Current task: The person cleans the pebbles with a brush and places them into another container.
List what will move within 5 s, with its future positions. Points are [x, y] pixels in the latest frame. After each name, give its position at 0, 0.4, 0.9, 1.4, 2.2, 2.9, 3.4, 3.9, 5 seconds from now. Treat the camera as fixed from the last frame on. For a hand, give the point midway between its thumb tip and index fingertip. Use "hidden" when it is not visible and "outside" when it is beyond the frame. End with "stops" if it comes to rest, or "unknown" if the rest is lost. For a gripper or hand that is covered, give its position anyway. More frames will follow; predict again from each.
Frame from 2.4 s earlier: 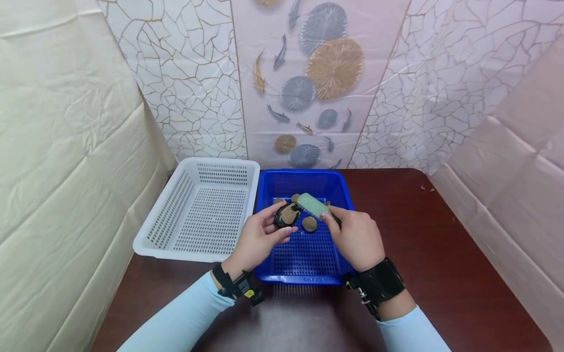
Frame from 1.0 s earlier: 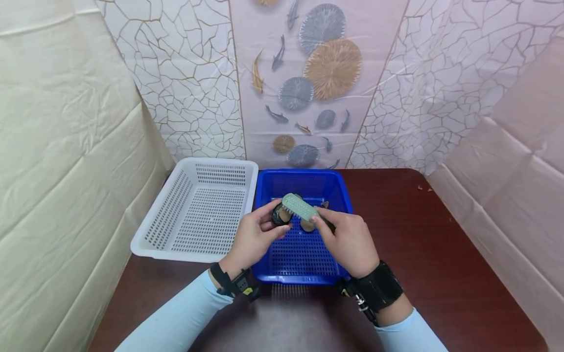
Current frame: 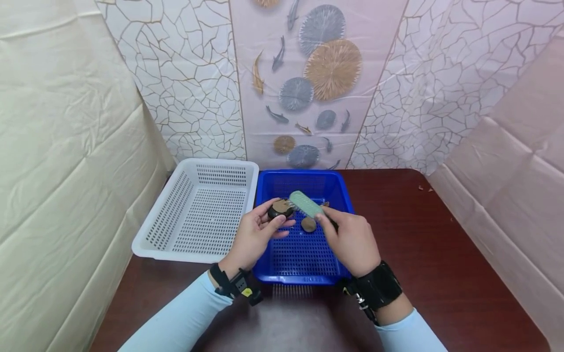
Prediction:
green scrub brush: [310, 207] [309, 207] [310, 209] [313, 205] [309, 207] [294, 213] [295, 212] [308, 207] [300, 207]
black oval pebble: [281, 209] [280, 210] [282, 214] [282, 213] [280, 213] [273, 217] [270, 214] [271, 213] [276, 215]
right hand: [324, 209] [325, 209] [323, 211] [323, 207] [319, 210] [310, 212] [309, 211] [316, 208] [316, 207]

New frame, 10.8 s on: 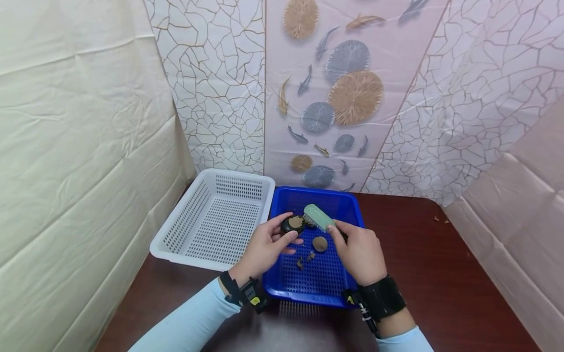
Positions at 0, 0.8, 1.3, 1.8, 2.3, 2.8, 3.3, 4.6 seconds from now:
green scrub brush: [323, 221] [322, 223] [313, 224] [313, 226] [314, 226] [318, 225] [323, 225] [319, 223]

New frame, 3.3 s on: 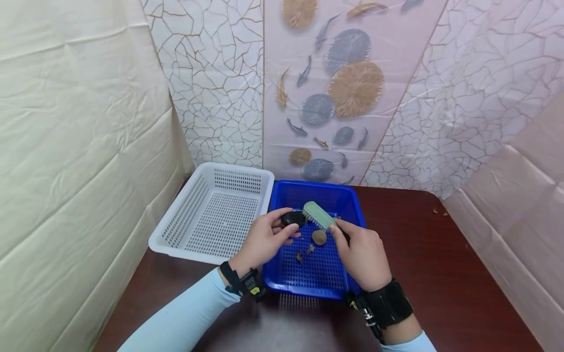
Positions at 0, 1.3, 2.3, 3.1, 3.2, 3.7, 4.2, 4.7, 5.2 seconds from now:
green scrub brush: [323, 219] [319, 217] [326, 214] [319, 216] [329, 218] [321, 221] [317, 231] [319, 232] [323, 229]
black oval pebble: [293, 219] [293, 218] [291, 209] [293, 215] [292, 213] [263, 204] [234, 192] [239, 191] [253, 200]
left hand: [302, 217] [298, 218] [295, 208] [298, 212] [294, 211] [270, 202] [244, 194] [244, 193] [255, 200]
right hand: [334, 223] [333, 221] [336, 220] [333, 222] [337, 223] [335, 232] [327, 236] [328, 238] [332, 236]

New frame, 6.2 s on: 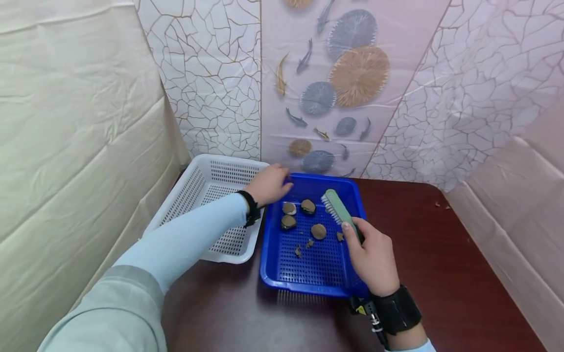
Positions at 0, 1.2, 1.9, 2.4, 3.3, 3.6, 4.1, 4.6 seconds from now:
green scrub brush: [341, 211] [349, 216] [331, 218] [319, 225] [331, 221] [332, 226] [334, 224] [329, 221]
mud-coated brown pebble: [318, 232] hidden [294, 215] [298, 222] [294, 221] [297, 220] stops
left hand: [296, 184] [332, 230] [306, 215] [308, 222] stops
right hand: [349, 220] [355, 225] [340, 221] [331, 226] [338, 223] stops

